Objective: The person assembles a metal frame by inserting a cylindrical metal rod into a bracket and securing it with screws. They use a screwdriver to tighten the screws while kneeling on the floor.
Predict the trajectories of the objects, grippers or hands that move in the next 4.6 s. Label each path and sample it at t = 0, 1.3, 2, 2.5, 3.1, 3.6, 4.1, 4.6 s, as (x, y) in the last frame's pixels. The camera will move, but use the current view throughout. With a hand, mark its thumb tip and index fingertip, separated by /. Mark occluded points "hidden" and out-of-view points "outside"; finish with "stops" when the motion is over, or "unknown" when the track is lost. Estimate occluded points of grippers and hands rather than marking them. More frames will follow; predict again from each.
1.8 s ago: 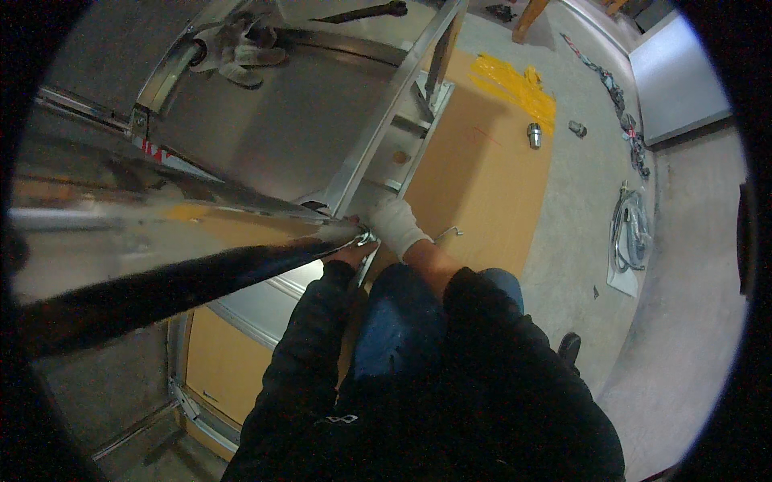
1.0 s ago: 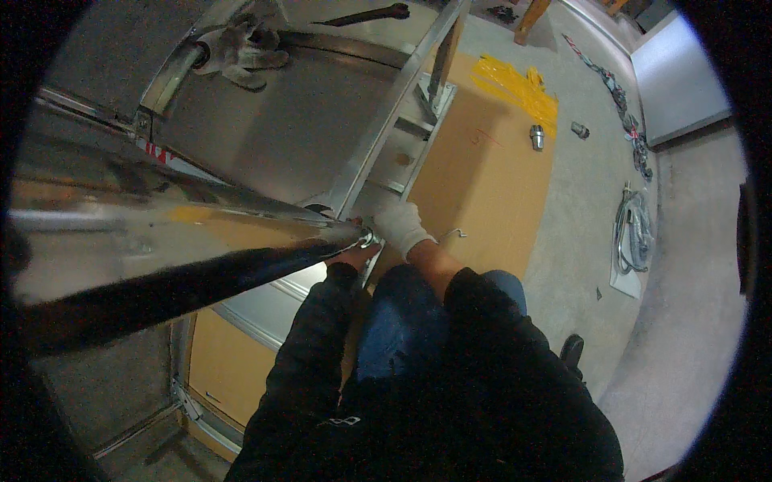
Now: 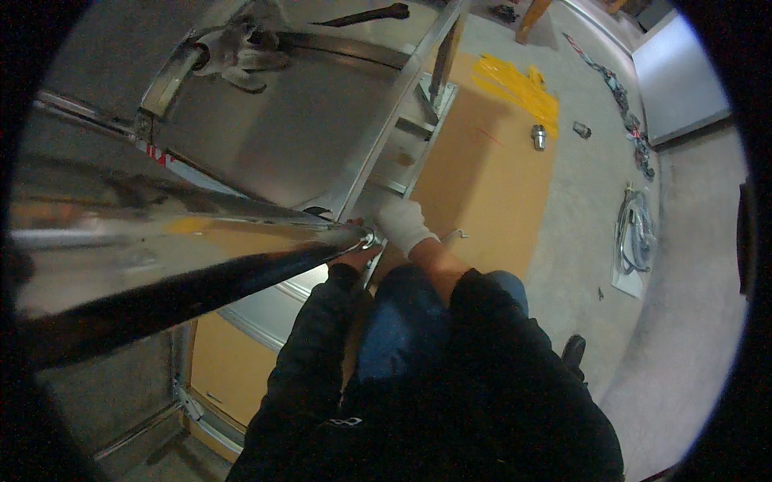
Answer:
left hand: (384, 250)/(365, 220) (385, 249)/(365, 220) (384, 249)/(364, 220) (381, 250)/(363, 221) (365, 254)/(343, 233) (351, 267)/(344, 256) (332, 233)/(325, 223) (323, 237)/(318, 228)
right hand: (384, 221)/(383, 215) (386, 221)/(386, 218) (379, 218)/(382, 215) (385, 221)/(390, 217) (463, 231)/(463, 225) (398, 226)/(394, 218) (339, 235)/(335, 218) (339, 241)/(331, 229)

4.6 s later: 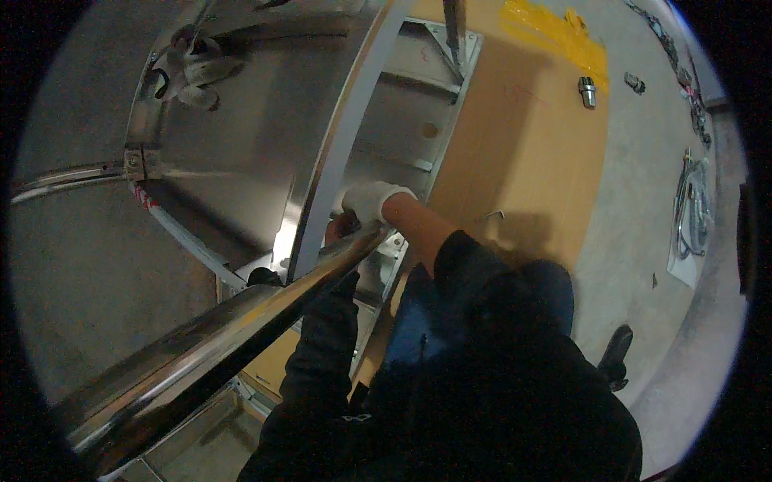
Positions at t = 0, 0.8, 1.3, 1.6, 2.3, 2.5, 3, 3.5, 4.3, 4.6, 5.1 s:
left hand: (351, 221)/(346, 210) (362, 218)/(353, 212) (368, 209)/(360, 207) (375, 212)/(365, 209) (374, 214)/(368, 207) (373, 222)/(369, 216) (373, 211)/(365, 209) (371, 212)/(362, 205) (378, 199)/(372, 197) (372, 204)/(367, 197) (369, 210)/(361, 199)
right hand: (364, 229)/(356, 215) (481, 241)/(482, 224) (532, 272)/(533, 262) (536, 272)/(537, 264) unknown

